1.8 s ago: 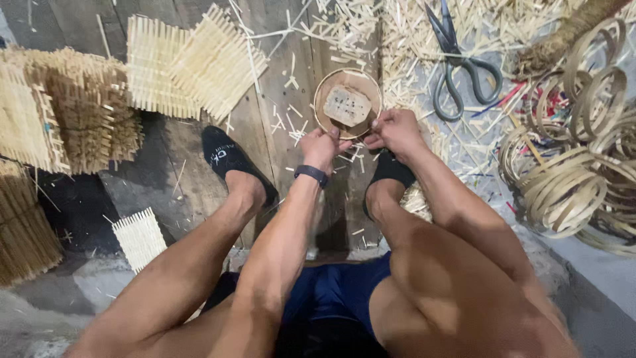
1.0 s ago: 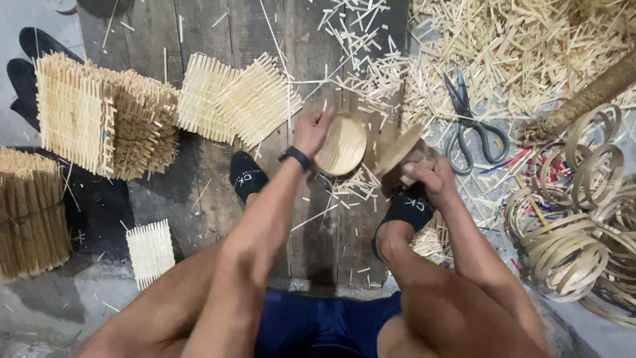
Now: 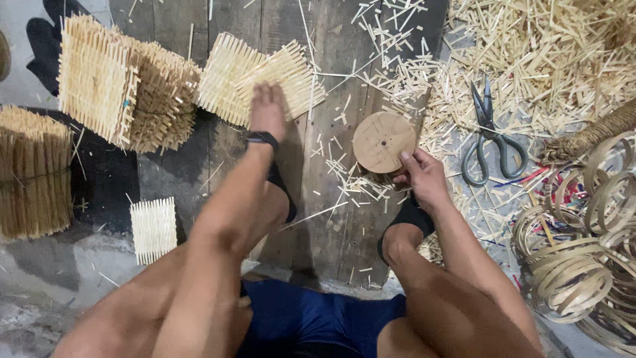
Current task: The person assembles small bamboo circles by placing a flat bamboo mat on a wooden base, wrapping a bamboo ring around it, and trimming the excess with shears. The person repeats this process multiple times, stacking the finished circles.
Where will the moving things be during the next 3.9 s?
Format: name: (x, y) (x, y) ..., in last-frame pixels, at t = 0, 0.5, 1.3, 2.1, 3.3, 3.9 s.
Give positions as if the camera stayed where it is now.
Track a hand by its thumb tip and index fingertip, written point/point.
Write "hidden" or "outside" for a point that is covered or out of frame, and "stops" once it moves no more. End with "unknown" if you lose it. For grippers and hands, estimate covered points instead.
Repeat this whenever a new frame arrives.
woven bamboo mat: (281, 84) (282, 83) (346, 83) (319, 69) (386, 141) (382, 142)
woven bamboo mat: (232, 79) (232, 79) (285, 69) (256, 73) stops
left hand: (278, 111)/(273, 76) (285, 119)/(270, 80) (328, 111)/(303, 115) (299, 104)/(290, 101) (349, 155)/(331, 147) (363, 169)/(356, 170)
right hand: (403, 155)/(396, 151) (413, 156)/(406, 158) (429, 138)/(419, 136) (428, 145)/(416, 145) (405, 151)/(411, 148) (444, 98)/(470, 80)

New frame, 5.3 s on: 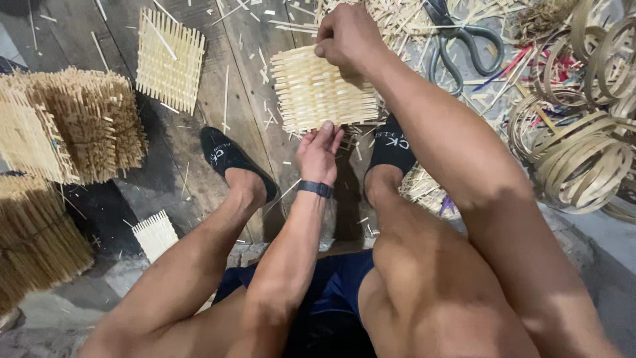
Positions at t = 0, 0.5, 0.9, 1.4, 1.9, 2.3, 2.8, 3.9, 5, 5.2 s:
bamboo ring: hidden hidden (606, 61) (426, 97) (411, 144) (398, 157) (357, 101) (318, 74) (336, 72) (335, 70)
left hand: (325, 126)/(320, 127) (315, 127)/(313, 126) (321, 133)/(322, 133) (365, 59)/(392, 65) (332, 79)/(375, 77) (317, 47)/(335, 114) (287, 37)/(336, 67) (258, 31)/(264, 63) (296, 75)/(293, 69) (300, 72)/(292, 66)
right hand: (315, 49)/(318, 38) (521, 37)/(531, 31) (596, 89)/(599, 82) (461, 163)/(455, 146) (421, 87)/(423, 74) (365, 121)/(356, 106) (350, 137)/(351, 135) (385, 51)/(375, 86) (369, 63)/(375, 56) (371, 59)/(377, 53)

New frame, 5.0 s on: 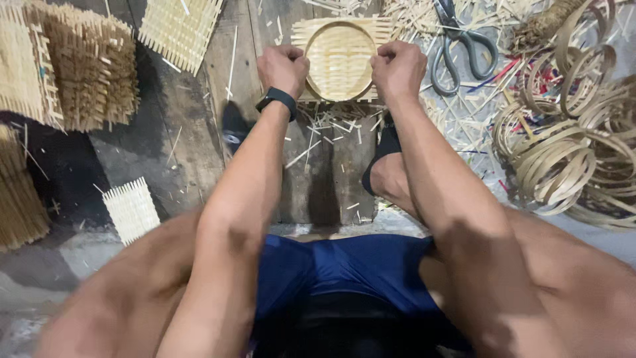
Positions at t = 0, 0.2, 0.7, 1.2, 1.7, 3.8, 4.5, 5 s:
wooden disc base with block: hidden hidden hidden hidden hidden (354, 60) (334, 76) (338, 76)
woven bamboo mat: (341, 60) (341, 60) (341, 60) (341, 60) (341, 60) (354, 57) (338, 57) (339, 55)
bamboo ring: (341, 61) (341, 59) (345, 60) (350, 67) (347, 72) (351, 54) (334, 73) (337, 75)
metal shears: (453, 34) (453, 34) (453, 34) (453, 34) (453, 34) (453, 34) (450, 38) (422, 77)
left hand: (302, 58)/(300, 52) (306, 55)/(299, 49) (310, 59)/(306, 53) (350, 24)/(345, 18) (351, 34)/(350, 32) (346, 52)/(351, 24) (356, 90)/(340, 52) (358, 97)/(326, 57)
right hand: (374, 56)/(380, 51) (376, 53)/(382, 48) (377, 55)/(383, 53) (381, 60)/(389, 73) (340, 108)/(335, 120) unknown

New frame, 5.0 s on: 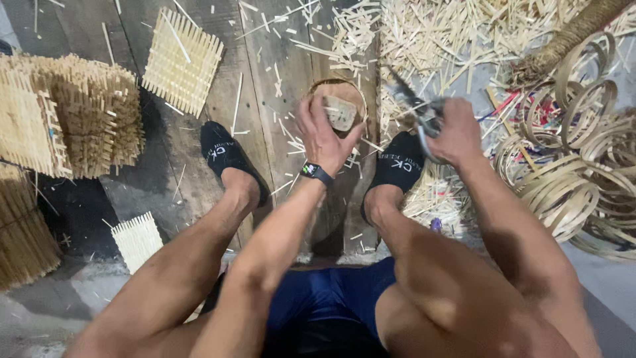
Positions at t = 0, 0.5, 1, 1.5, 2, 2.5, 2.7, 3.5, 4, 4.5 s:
metal shears: (421, 109) (410, 96) (397, 90) (397, 89) (394, 90) (397, 87) (400, 87) (410, 85) (405, 91) (458, 69)
left hand: (358, 127)/(325, 92) (358, 128)/(335, 88) (363, 121)/(328, 87) (350, 128)/(337, 91) (339, 133)/(348, 94) (349, 129)/(348, 95) (353, 129)/(351, 97) (344, 119)/(318, 80) (345, 131)/(340, 86) (329, 81)/(327, 80)
right hand: (418, 125)/(440, 111) (420, 108)/(439, 97) (414, 106)/(438, 90) (417, 101)/(436, 88) (418, 98)/(438, 87) (421, 95)/(435, 86) (421, 99)/(442, 87) (416, 109)/(448, 86) (431, 100)/(445, 96) (425, 105)/(438, 90)

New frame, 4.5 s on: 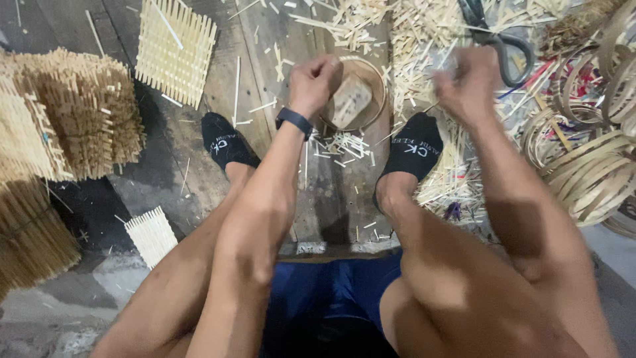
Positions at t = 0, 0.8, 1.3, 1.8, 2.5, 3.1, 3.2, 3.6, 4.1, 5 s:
wooden disc base with block: (352, 97) (360, 101) (357, 100) (356, 94) (365, 109) (407, 121) (407, 119) (408, 120) (398, 119) (355, 92)
woven bamboo mat: hidden hidden hidden hidden hidden (321, 105) (321, 102) (316, 47) hidden hidden
woven bamboo mat: (176, 52) (176, 52) (176, 52) (176, 52) (176, 52) (176, 52) (176, 52) (176, 52) (176, 52) (169, 34)
bamboo ring: (352, 93) (361, 97) (357, 100) (356, 94) (359, 101) (321, 105) (321, 102) (316, 47) hidden hidden
left hand: (335, 59)/(333, 58) (353, 51)/(351, 46) (332, 95)/(329, 91) (344, 121)/(349, 121) (329, 89)/(336, 106) (276, 74)/(316, 86) (279, 72)/(315, 83) (287, 9)/(293, 12) (343, 29)/(349, 55) (210, 66)/(201, 58)
right hand: (441, 78)/(456, 60) (386, 81)/(389, 82) (387, 95)/(391, 98) (378, 110)/(383, 111) (354, 115)/(369, 86) (419, 113)/(406, 112) (418, 114)/(406, 115) (419, 112)/(405, 110) (411, 110)/(399, 109) (400, 95)/(395, 99)

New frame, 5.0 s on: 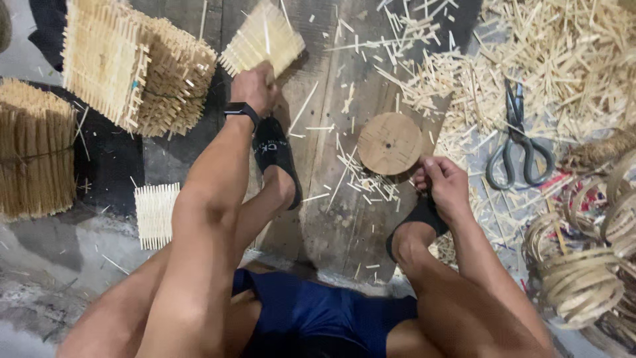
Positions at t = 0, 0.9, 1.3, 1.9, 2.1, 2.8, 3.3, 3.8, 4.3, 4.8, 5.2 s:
woven bamboo mat: (262, 42) (391, 144) (391, 143) (387, 143) (387, 142) (381, 142) (382, 135) stops
bamboo ring: hidden hidden hidden hidden hidden hidden hidden (574, 199) outside (472, 206) (461, 237)
left hand: (275, 79)/(270, 70) (351, 137)/(345, 129) (365, 171)/(361, 167) (365, 169)/(362, 170) (368, 170)/(364, 171) (363, 174)/(359, 172) (370, 197)/(368, 189) (381, 206)/(380, 197) (412, 196)/(414, 191) (440, 160)/(455, 165) (427, 114)/(425, 180)
right hand: (429, 160)/(422, 162) (413, 143)/(421, 138) (413, 143)/(421, 136) (397, 111)/(407, 93) (391, 112)/(396, 105) (381, 109)/(388, 97) (594, 197)/(618, 198) (533, 209)/(546, 207) (606, 219)/(604, 216) (497, 206)/(530, 182) (439, 205)/(446, 187)

